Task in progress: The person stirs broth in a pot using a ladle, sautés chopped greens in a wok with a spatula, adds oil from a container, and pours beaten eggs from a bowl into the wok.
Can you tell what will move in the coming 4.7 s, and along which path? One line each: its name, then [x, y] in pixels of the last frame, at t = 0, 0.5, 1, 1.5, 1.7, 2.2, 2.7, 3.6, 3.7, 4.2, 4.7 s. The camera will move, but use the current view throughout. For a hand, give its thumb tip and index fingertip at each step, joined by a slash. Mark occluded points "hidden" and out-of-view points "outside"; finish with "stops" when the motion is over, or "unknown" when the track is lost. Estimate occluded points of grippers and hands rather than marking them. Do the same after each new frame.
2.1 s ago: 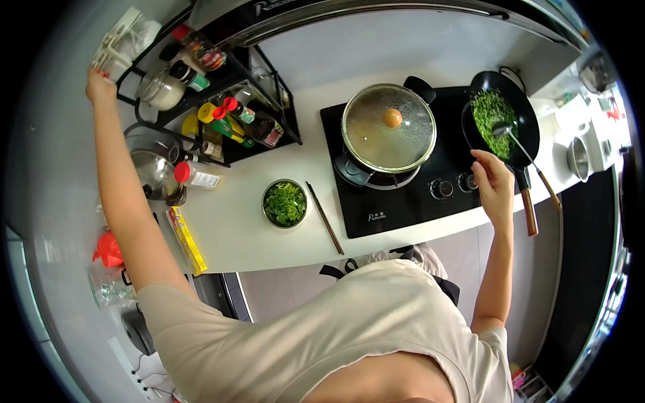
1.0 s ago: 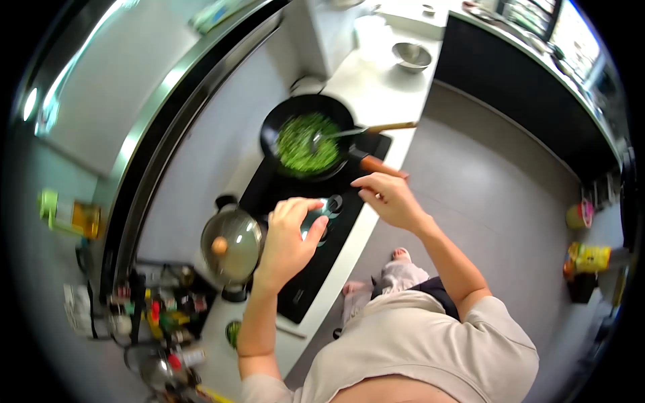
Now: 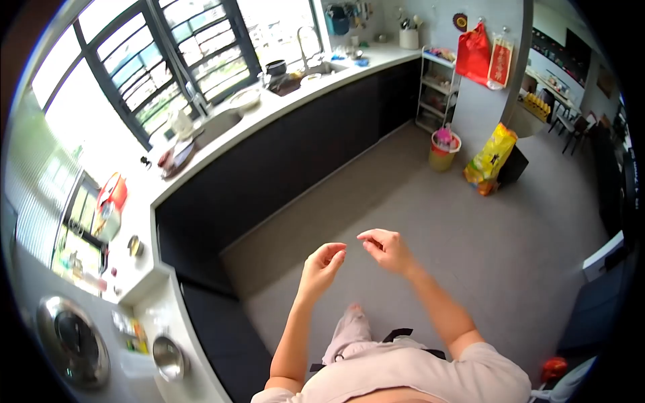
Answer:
steel ladle: hidden hidden hidden [403, 22] [403, 22] [405, 22] [407, 17] [468, 66] [476, 80] [507, 174] [478, 339]
left hand: [342, 253]/[344, 248] [378, 106]/[379, 108] [376, 62]/[377, 64] [395, 35]/[394, 35] [402, 29]/[399, 26] [405, 25]/[404, 19] [406, 15]/[408, 12] [475, 57]/[480, 59] [487, 75]/[492, 79] [526, 184]/[522, 191] [505, 343]/[501, 347]
right hand: [368, 243]/[362, 238] [396, 107]/[394, 105] [386, 63]/[384, 62] [400, 38]/[399, 38] [407, 35]/[405, 34] [416, 39]/[415, 39] [410, 33]/[409, 33] [461, 72]/[462, 74] [466, 81]/[469, 85] [496, 156]/[498, 162] [460, 327]/[459, 334]

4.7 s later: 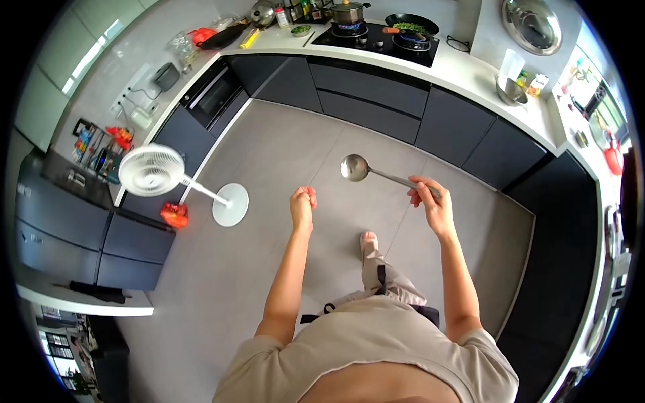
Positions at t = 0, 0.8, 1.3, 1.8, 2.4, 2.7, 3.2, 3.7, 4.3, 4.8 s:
glass pot lid with wooden knob: [347, 7] [347, 7] [348, 7] outside [292, 11] [283, 26] [279, 39] stops
steel ladle: [388, 176] [353, 19] [367, 1] outside [351, 1] [351, 1] [347, 6] [350, 0] [344, 2] outside
left hand: [310, 201]/[316, 195] [324, 4]/[323, 4] [349, 1]/[347, 1] outside [291, 5]/[289, 4] [282, 20]/[279, 20] [279, 33]/[276, 33] [279, 37]/[276, 39] stops
right hand: [419, 182]/[410, 181] [366, 20]/[364, 21] [375, 2]/[375, 4] outside [352, 1]/[352, 0] outside [349, 0]/[351, 3] outside [346, 2]/[346, 1] outside

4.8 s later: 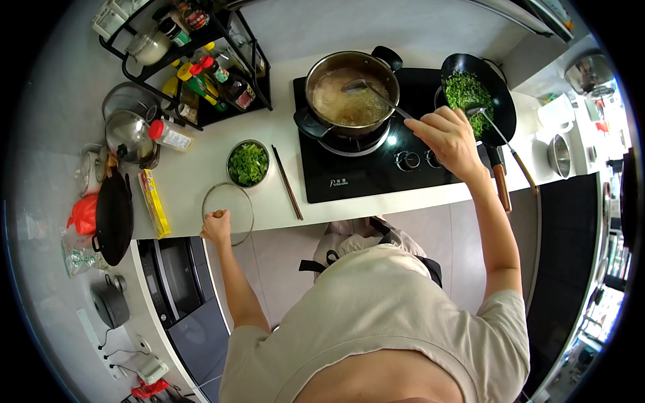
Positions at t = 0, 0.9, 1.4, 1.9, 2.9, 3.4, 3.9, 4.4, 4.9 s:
glass pot lid with wooden knob: [228, 215] [210, 219] [205, 212] [207, 207] [218, 209] stops
steel ladle: [384, 100] [271, 204] [245, 194] [242, 190] [250, 193] stops
metal spatula with wooden handle: [505, 142] [505, 142] [505, 142] [505, 142] [512, 142] [518, 127] [502, 132] [511, 132] [506, 126]
left hand: [225, 213]/[217, 215] [210, 217]/[203, 219] [203, 213]/[195, 214] [203, 207]/[194, 208] [498, 192]/[491, 190] [512, 196]/[504, 201] [507, 183]/[504, 186] [501, 182]/[496, 186] [501, 181]/[496, 184]
right hand: [422, 136]/[411, 122] [306, 205]/[300, 203] [263, 210]/[266, 204] [273, 233]/[268, 216] [538, 184]/[538, 164] [533, 158]/[533, 139] [521, 165]/[518, 147] [530, 166]/[527, 147] [526, 163]/[524, 146]

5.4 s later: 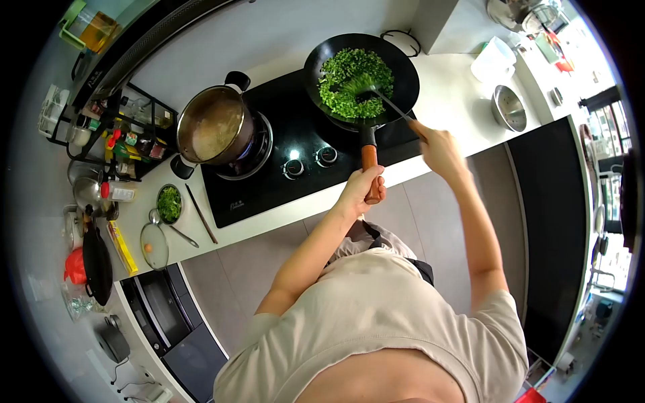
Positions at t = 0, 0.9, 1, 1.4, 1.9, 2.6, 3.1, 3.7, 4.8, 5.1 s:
metal spatula with wooden handle: [393, 106] [406, 85] [404, 78] [408, 71] [399, 113] [397, 104] [385, 100] [384, 109] [385, 100] [418, 123]
right hand: [425, 142]/[413, 122] [449, 110]/[430, 94] [442, 105]/[422, 88] [432, 79]/[427, 82] [441, 138]/[418, 120] [434, 139]/[421, 120] [412, 127]/[406, 110] [418, 140]/[407, 121] [410, 131]/[398, 111] [457, 154]/[439, 133]

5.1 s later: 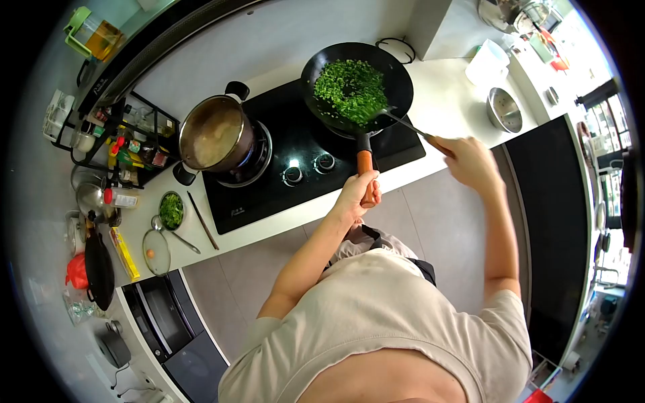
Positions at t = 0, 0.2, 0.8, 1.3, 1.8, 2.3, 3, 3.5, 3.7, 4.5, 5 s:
metal spatula with wooden handle: [411, 128] [394, 109] [381, 91] [385, 108] [413, 97] [391, 69] [391, 106] [383, 102] [372, 104] [374, 122] [367, 93]
glass oil jug with green lid: [96, 34] [96, 34] [96, 34] [96, 34] [96, 34] [96, 34] [96, 34] [96, 34] [96, 34] [96, 34] [81, 41]
left hand: [377, 171]/[374, 177] [377, 171]/[373, 177] [377, 172]/[374, 178] [377, 174]/[373, 179] [367, 168]/[375, 178] [365, 175]/[374, 182] [368, 177]/[377, 182] [356, 177]/[368, 188] [355, 181]/[366, 189] [68, 55]/[73, 55] unknown
right hand: [449, 156]/[431, 136] [428, 143]/[414, 123] [406, 123]/[397, 105] [415, 139]/[404, 122] [445, 124]/[437, 120] [417, 83]/[409, 81] [424, 131]/[411, 115] [417, 132]/[406, 116] [397, 131]/[388, 113] [423, 164]/[410, 141] [382, 124]/[376, 105]

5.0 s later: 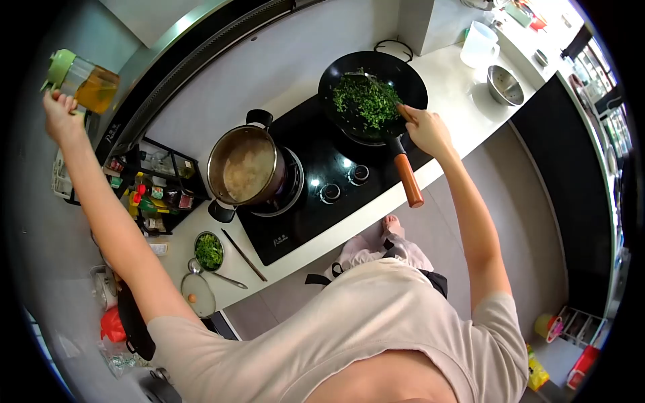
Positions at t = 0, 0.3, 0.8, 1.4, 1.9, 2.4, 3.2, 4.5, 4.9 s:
metal spatula with wooden handle: [392, 99] [408, 120] [430, 111] [454, 98] [449, 102] [451, 102] [392, 108] [397, 103] [405, 119]
glass oil jug with green lid: [85, 82] [126, 82] [324, 97] [358, 78] [320, 107] [372, 61] [112, 62] [92, 83] [95, 83]
left hand: [50, 89]/[57, 93] [65, 84]/[74, 95] [332, 69]/[326, 87] [376, 57]/[366, 66] [333, 81]/[324, 92] [371, 36]/[372, 51] unknown
right hand: [413, 125]/[402, 108] [439, 151]/[427, 130] [466, 153]/[459, 134] [479, 143]/[473, 131] [473, 145]/[468, 133] [478, 149]/[473, 133] [421, 134]/[408, 117] [421, 128]/[412, 109] [438, 150]/[426, 129]

